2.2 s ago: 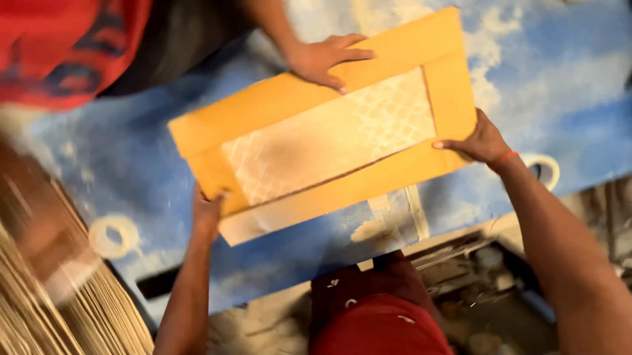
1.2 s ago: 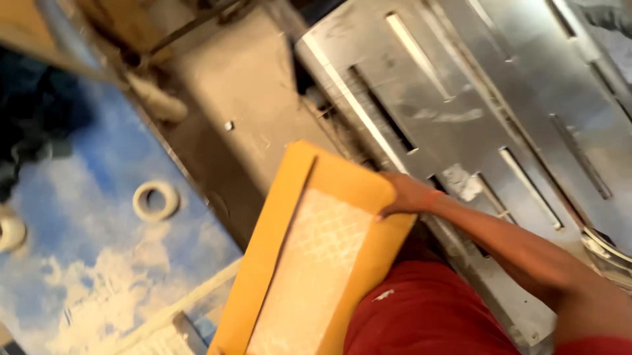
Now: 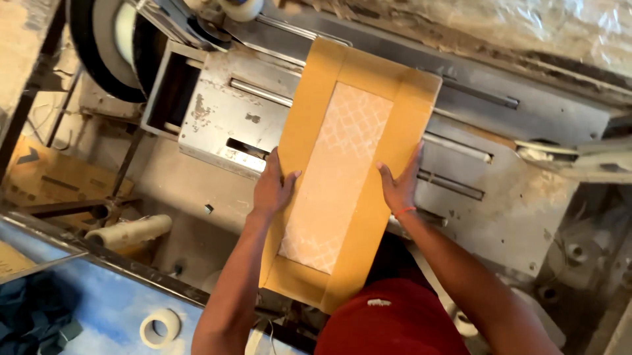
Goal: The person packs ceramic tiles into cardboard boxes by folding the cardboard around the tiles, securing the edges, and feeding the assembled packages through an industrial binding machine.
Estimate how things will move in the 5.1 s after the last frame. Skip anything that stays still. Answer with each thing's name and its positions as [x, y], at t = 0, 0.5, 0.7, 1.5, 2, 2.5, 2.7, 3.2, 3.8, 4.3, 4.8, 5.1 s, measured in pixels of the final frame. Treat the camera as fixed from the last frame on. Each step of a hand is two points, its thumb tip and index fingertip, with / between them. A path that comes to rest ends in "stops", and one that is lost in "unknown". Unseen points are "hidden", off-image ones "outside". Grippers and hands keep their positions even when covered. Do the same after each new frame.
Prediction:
yellow cardboard tile box: [341, 177] [334, 184] [336, 183] [329, 185] [326, 184] [362, 112] [374, 101] [354, 99] hidden hidden hidden hidden
dark plastic corner protector: hidden hidden hidden hidden hidden hidden hidden hidden [57, 324] [128, 294] outside outside
left hand: [298, 172]/[274, 146] [298, 171]/[275, 145] [298, 170]/[274, 145] [257, 260]/[249, 254] [262, 254]/[254, 251] [308, 170]/[279, 184] [321, 163]/[284, 180] [255, 266]/[253, 261] [143, 336]/[149, 331] [49, 343]/[35, 354] outside outside
right hand: [379, 165]/[422, 144] [377, 163]/[420, 142] [379, 163]/[421, 141] [379, 189]/[405, 170] [379, 185]/[402, 168] [420, 93]/[442, 73] [418, 105]/[450, 87] [361, 184]/[370, 166] [83, 323]/[59, 313] [137, 285]/[125, 282] [169, 354]/outside outside

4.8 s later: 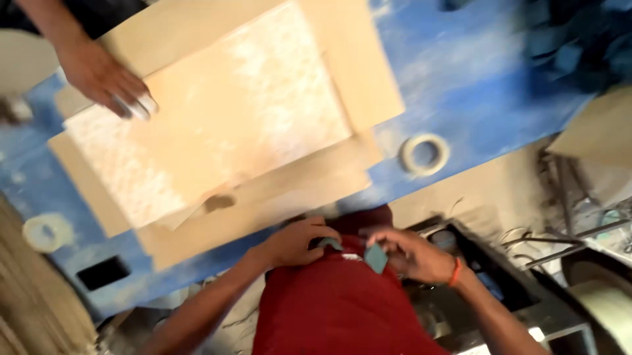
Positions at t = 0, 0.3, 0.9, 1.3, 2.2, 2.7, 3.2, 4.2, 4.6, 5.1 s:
yellow cardboard tile box: [217, 123] [217, 123] [217, 123] [217, 123] [215, 128] [213, 118] [208, 140] [208, 111] [230, 130] [245, 167]
dark plastic corner protector: [375, 258] [320, 286] [367, 119] [370, 114] [371, 118] hidden hidden hidden hidden hidden
dark plastic corner protector: [329, 244] [250, 239] [150, 226] [154, 206] [153, 209] hidden hidden hidden hidden hidden
left hand: [321, 244]/[338, 235] [248, 241]/[254, 228] [159, 227]/[153, 224] [156, 205]/[157, 202] [156, 209]/[152, 210] [175, 182]/[143, 203] [172, 190]/[140, 213] [172, 199]/[120, 165] [88, 131]/[118, 139] [264, 51]/[276, 20]
right hand: [390, 256]/[375, 233] [326, 290]/[327, 282] [369, 109]/[372, 109] [373, 115]/[370, 109] [370, 118]/[385, 113] [365, 143]/[361, 110] [357, 134]/[346, 132] [336, 121]/[344, 107] [331, 125]/[352, 98] [339, 166]/[353, 143]

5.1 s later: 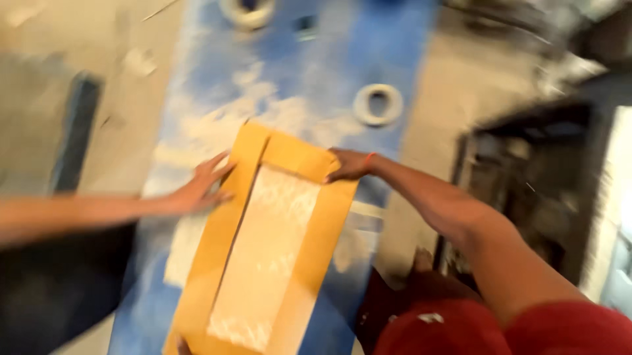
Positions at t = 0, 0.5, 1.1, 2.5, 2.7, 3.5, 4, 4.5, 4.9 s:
yellow cardboard tile box: [267, 251] [454, 245] outside outside outside outside outside outside hidden
left hand: [203, 170]/[195, 148] [303, 209]/[299, 188] [523, 215]/[497, 205] [607, 237]/outside [528, 212]/[520, 185] [626, 249]/[569, 202] [584, 257]/[537, 234] [466, 241]/[464, 244] [423, 204]/[427, 201]
right hand: [325, 183]/[320, 161] [534, 249]/[532, 218] outside [614, 327]/outside [579, 325]/[602, 349] outside outside unknown

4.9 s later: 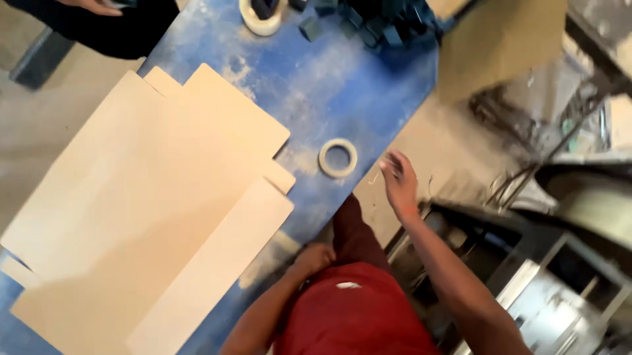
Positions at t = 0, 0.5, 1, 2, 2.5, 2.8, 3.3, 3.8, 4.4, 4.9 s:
dark plastic corner protector: hidden [306, 25] [296, 94] [231, 296] [243, 340] [237, 342] [146, 321] [153, 331] [106, 332] [152, 339]
dark plastic corner protector: hidden [318, 10] [291, 55] [215, 289] [276, 309] [270, 348] [297, 248] [263, 187] [250, 165] [253, 149]
stained brown liner sheet: hidden hidden hidden [149, 320] [149, 320] [149, 320] [149, 320] [149, 320] [146, 281] [173, 251]
left hand: [329, 263]/[334, 261] [345, 250]/[349, 248] [342, 240]/[345, 237] [237, 306]/[234, 276] [240, 346]/[242, 324] outside/[242, 331] [153, 326]/[143, 328] [146, 336]/[148, 332] [89, 346]/[106, 330] [140, 352]/[138, 348]
right hand: [382, 166]/[392, 153] [319, 21]/outside [303, 82]/[304, 42] [231, 317]/[215, 286] [281, 309]/[278, 293] outside/[259, 340] [305, 250]/[288, 235] [266, 196]/[268, 178] [250, 165]/[254, 167] [251, 144]/[258, 153]

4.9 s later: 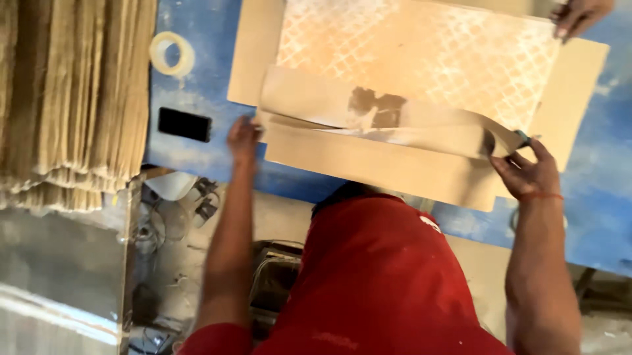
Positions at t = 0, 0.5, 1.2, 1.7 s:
yellow cardboard tile box: [410, 89] [410, 89] [398, 85] [401, 79]
dark plastic corner protector: [254, 122] [275, 112] [268, 105] hidden
dark plastic corner protector: [520, 139] [531, 145] [494, 176] [499, 183]
left hand: [245, 120]/[244, 114] [278, 107]/[277, 104] [272, 106]/[269, 102] [269, 106]/[269, 101]
right hand: [535, 138]/[508, 143] [535, 142]/[508, 145] [506, 183]/[506, 182] [523, 181]/[510, 183]

